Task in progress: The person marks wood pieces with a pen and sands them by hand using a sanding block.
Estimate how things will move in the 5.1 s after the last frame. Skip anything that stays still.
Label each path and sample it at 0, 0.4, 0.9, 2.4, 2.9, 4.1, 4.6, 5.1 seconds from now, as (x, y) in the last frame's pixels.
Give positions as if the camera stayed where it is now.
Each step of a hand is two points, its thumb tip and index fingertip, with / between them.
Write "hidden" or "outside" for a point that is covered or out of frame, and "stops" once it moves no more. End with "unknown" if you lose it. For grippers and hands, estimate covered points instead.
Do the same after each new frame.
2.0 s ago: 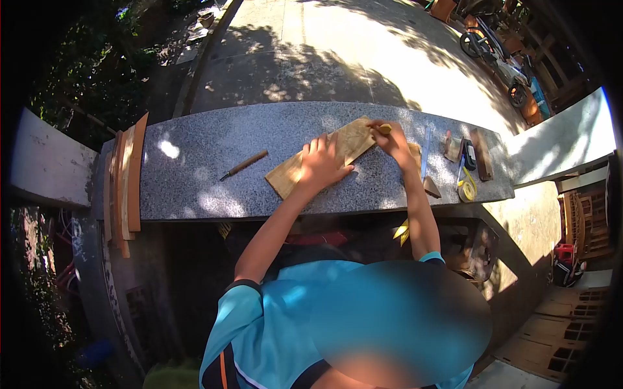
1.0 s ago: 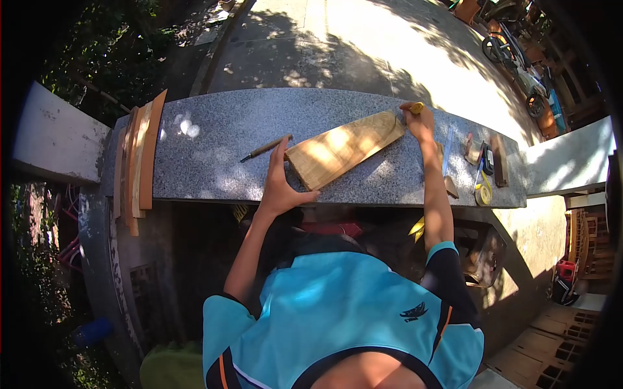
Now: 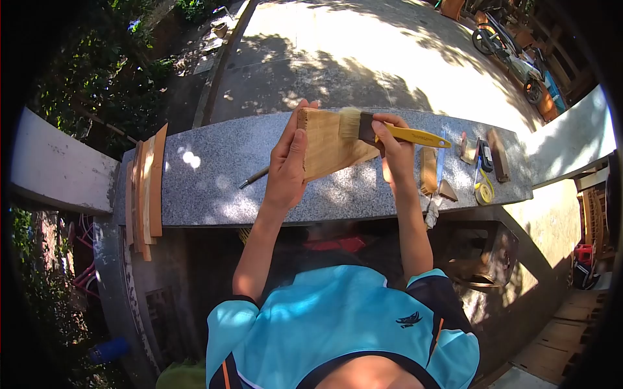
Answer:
wide wooden plank: (333, 143) (328, 149) (341, 157) (322, 178) (287, 166) (283, 169) stops
yellow-handled paintbrush: (389, 131) (388, 135) (413, 134) (397, 158) stops
brown sandpaper sheet: (467, 149) (467, 149) (467, 149) (438, 111) (349, 134) (364, 157) (357, 143) (351, 135)
left hand: (300, 130)/(304, 103) (319, 158)/(307, 119) (307, 171)/(302, 151) (333, 179)/(329, 168) (334, 157)/(331, 146) stops
right hand: (375, 126)/(375, 118) (365, 130)/(362, 125) (402, 135)/(407, 126) (432, 134)/(438, 135) (352, 152)/(345, 124) (359, 166)/(354, 159) (360, 159)/(352, 134) (350, 157)/(348, 122)

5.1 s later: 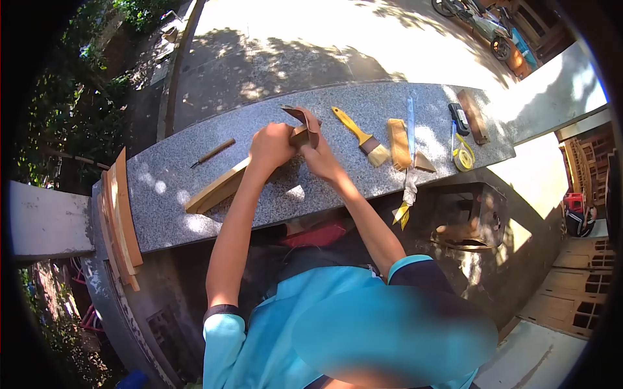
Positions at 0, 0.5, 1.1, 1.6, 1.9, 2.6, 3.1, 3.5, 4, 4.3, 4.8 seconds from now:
right hand: (308, 147)/(299, 109) (311, 118)/(292, 102) (313, 116)/(298, 115) (313, 114)/(298, 107) (315, 113)/(296, 105) (312, 108)/(295, 94) (313, 138)/(302, 123) (303, 108)/(297, 102) (312, 97)/(285, 92) (314, 92)/(288, 80) (307, 108)/(291, 94)

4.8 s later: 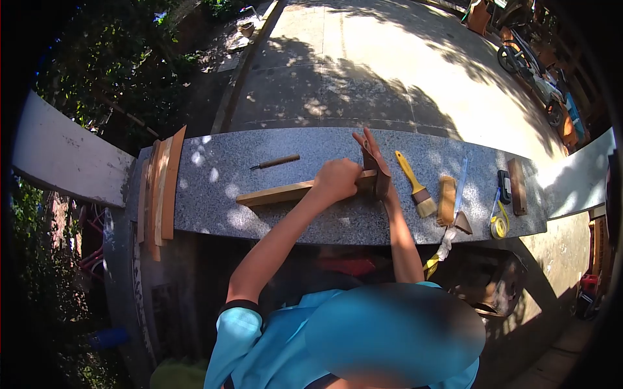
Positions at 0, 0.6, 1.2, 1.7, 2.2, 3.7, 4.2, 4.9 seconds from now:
wide wooden plank: (302, 191) (302, 189) (298, 188) (299, 189) (301, 190) (323, 194) (315, 192) (317, 189)
brown sandpaper sheet: (377, 168) (374, 172) (375, 173) (373, 171) (377, 170) (405, 181) (379, 155) (403, 165)
left hand: (350, 188)/(353, 181) (352, 185)/(353, 177) (353, 177)/(351, 171) (350, 177)/(350, 172) (349, 180)/(351, 172) (360, 191)/(381, 174) (357, 184)/(357, 173) (350, 178)/(353, 172)
right hand: (380, 150)/(366, 131) (375, 160)/(367, 140) (374, 156)/(370, 141) (378, 155)/(372, 142) (385, 150)/(367, 137) (395, 193)/(398, 170) (366, 183)/(378, 140) (404, 186)/(402, 157)

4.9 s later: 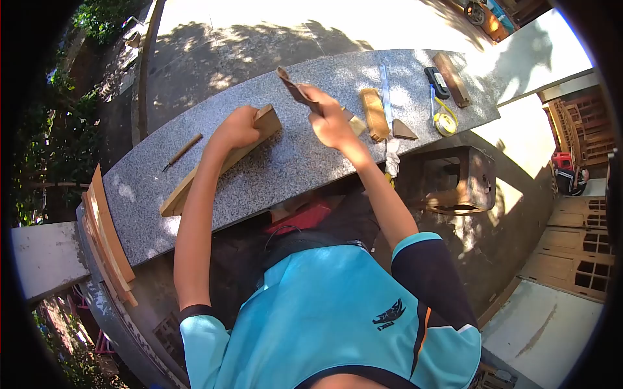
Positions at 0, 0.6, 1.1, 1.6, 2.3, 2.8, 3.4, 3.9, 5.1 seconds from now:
wide wooden plank: (228, 159) (226, 158) (228, 158) (221, 161) (215, 164) (217, 165) (225, 154) (220, 153) (193, 184)
yellow-handled paintbrush: (352, 123) (326, 104) (306, 99) (307, 100) (307, 117) (300, 110) (304, 99) (310, 107) (210, 164)
brown sandpaper sheet: (299, 92) (414, 108) stops
left hand: (255, 132)/(258, 125) (261, 133)/(255, 119) (263, 135)/(262, 121) (266, 130)/(262, 119) (263, 131)/(260, 122) (258, 132)/(269, 110) (260, 128)/(251, 118) (252, 122)/(249, 104) (153, 230)/(154, 215)
right hand: (314, 115)/(298, 86) (329, 118)/(325, 97) (306, 93)/(301, 93) (301, 95)/(302, 96) (313, 112)/(308, 107) (299, 120)/(292, 115) (297, 103)/(290, 101) (301, 109)/(299, 98) (195, 159)/(202, 157)

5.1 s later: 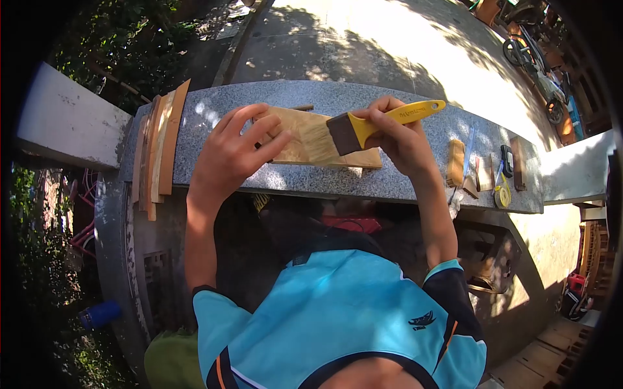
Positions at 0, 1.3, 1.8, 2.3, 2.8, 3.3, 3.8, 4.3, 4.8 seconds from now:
wide wooden plank: (307, 138) (251, 157) (204, 126) (206, 135) stops
yellow-handled paintbrush: (370, 125) (373, 168) (314, 159) (398, 115) (333, 92) (398, 83) (436, 79) (448, 112) (528, 152)
wooden-handled carving knife: (301, 108) (301, 108) (301, 108) (301, 108) (255, 95) (218, 111) (222, 111) (363, 116) (418, 131)
left hand: (265, 149)/(283, 136) (177, 187)/(180, 178) (167, 172)/(176, 171) (183, 178)/(170, 183) (251, 108)/(247, 107) (215, 122)/(211, 120) (216, 122)/(211, 119) (354, 118)/(355, 112) (414, 128)/(416, 123)
right hand: (363, 114)/(359, 118) (367, 175)/(366, 170) (312, 150)/(310, 150) (394, 110)/(394, 110) (327, 90)/(327, 90) (393, 84)/(389, 78) (428, 76)/(427, 74) (443, 116)/(437, 114) (526, 155)/(526, 156)

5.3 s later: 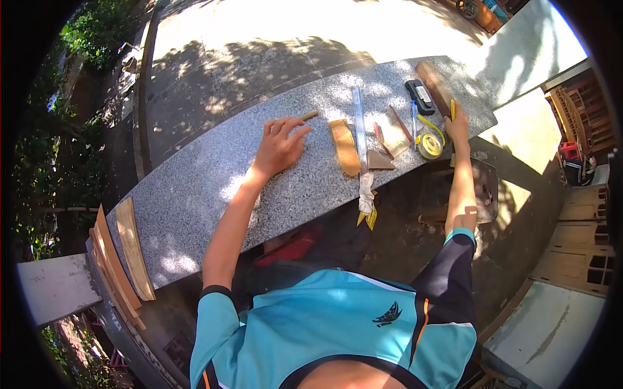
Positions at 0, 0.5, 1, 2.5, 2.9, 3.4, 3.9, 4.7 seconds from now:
yellow-handled paintbrush: (453, 112) (397, 159) (392, 152) (297, 180) (304, 187) (294, 184) (302, 184) (302, 184)
brown sandpaper sheet: (392, 132) (392, 132) (392, 132) (392, 132) (392, 132) (392, 132) (395, 125) (338, 101)
rounded wooden block: (345, 147) (308, 164) (255, 171) (220, 192) stops
small triangular wood piece: (380, 161) (380, 161) (378, 158) (259, 175) (265, 173) (271, 173) stops
blue pen: (414, 120) (414, 120) (414, 120) (414, 120) (414, 120) (414, 120) (414, 120) (373, 62)
left hand: (300, 143)/(309, 129) (304, 179)/(314, 154) (260, 187)/(253, 162) (277, 259)/(277, 248) (250, 257)/(249, 247) (238, 265)/(235, 252) (214, 299)/(217, 275) (227, 203)/(215, 183)
right hand: (445, 115)/(455, 100) (393, 171)/(394, 157) (382, 168)/(389, 153) (259, 193)/(262, 173) (266, 191)/(265, 174) (275, 190)/(277, 175) (409, 123)/(419, 121) (370, 70)/(375, 74)

